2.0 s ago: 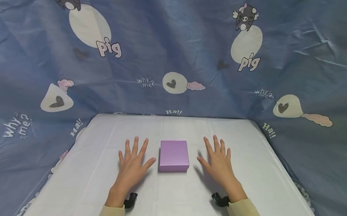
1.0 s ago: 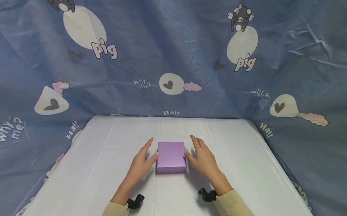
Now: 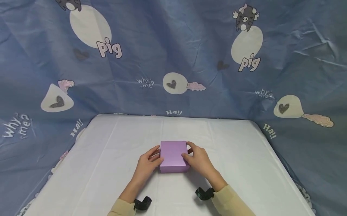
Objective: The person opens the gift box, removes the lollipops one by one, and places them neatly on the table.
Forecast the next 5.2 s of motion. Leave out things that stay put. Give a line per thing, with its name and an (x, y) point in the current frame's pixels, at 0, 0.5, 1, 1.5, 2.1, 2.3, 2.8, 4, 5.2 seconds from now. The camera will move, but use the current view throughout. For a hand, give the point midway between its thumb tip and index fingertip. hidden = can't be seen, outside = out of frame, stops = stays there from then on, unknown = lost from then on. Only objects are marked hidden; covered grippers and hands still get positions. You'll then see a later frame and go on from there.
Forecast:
purple gift box lid: (174, 155) (174, 154) (174, 154) (175, 154) (175, 154) (174, 154) (174, 152) (172, 149) (146, 143)
left hand: (158, 152) (158, 154) (159, 154) (158, 153) (158, 154) (158, 154) (158, 153) (155, 149) (127, 142)
right hand: (180, 148) (180, 148) (180, 148) (180, 147) (180, 148) (180, 147) (181, 146) (179, 143) (155, 137)

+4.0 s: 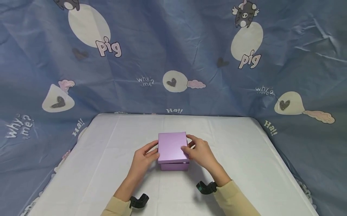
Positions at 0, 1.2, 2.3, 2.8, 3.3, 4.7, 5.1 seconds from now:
purple gift box lid: (173, 147) (146, 141) (132, 144) (127, 147) (127, 153) (127, 158) (129, 157)
left hand: (155, 147) (128, 141) (111, 143) (108, 147) (107, 151) (107, 151) (116, 146)
right hand: (180, 141) (155, 135) (141, 142) (138, 144) (136, 151) (133, 158) (135, 156)

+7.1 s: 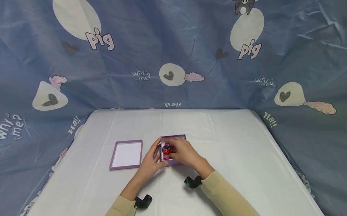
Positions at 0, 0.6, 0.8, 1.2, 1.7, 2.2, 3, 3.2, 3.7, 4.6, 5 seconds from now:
red lollipop: (166, 151) (166, 151) (166, 151) (166, 155) (166, 154) (166, 155) (166, 154) (167, 153) (167, 151) (177, 143) (182, 140)
right hand: (163, 149) (166, 150) (167, 150) (169, 151) (169, 152) (168, 152) (166, 151) (166, 149) (167, 146) (176, 140) (182, 137)

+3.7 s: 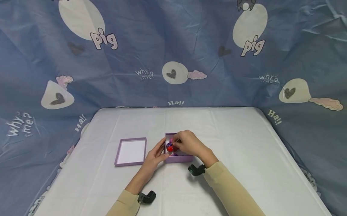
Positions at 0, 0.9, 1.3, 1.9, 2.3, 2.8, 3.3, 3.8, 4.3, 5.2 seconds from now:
red lollipop: (170, 149) (180, 140) (184, 138) (190, 136) (195, 137) (197, 141) stops
right hand: (170, 144) (179, 137) (185, 134) (190, 133) (195, 133) (198, 137) (197, 138) (197, 141) (197, 142) (198, 137)

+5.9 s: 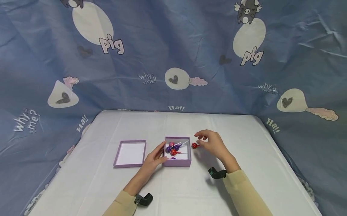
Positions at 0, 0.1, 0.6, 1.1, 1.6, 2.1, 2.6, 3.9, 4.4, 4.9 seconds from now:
right hand: (193, 139) (192, 139) (181, 143) (175, 148) (172, 151) (172, 152) (173, 150) (170, 151) (170, 150) (172, 147)

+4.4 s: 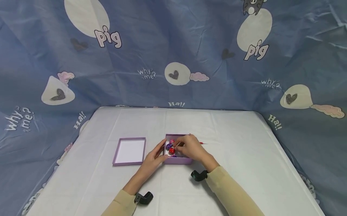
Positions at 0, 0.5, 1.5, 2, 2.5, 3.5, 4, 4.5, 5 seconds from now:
red lollipop: (172, 151) (174, 148) (177, 144) (177, 143) (182, 143) (188, 147) (190, 145) (193, 145) (195, 147)
right hand: (171, 148) (172, 145) (176, 140) (177, 139) (181, 141) (188, 145) (190, 144) (193, 144) (195, 146)

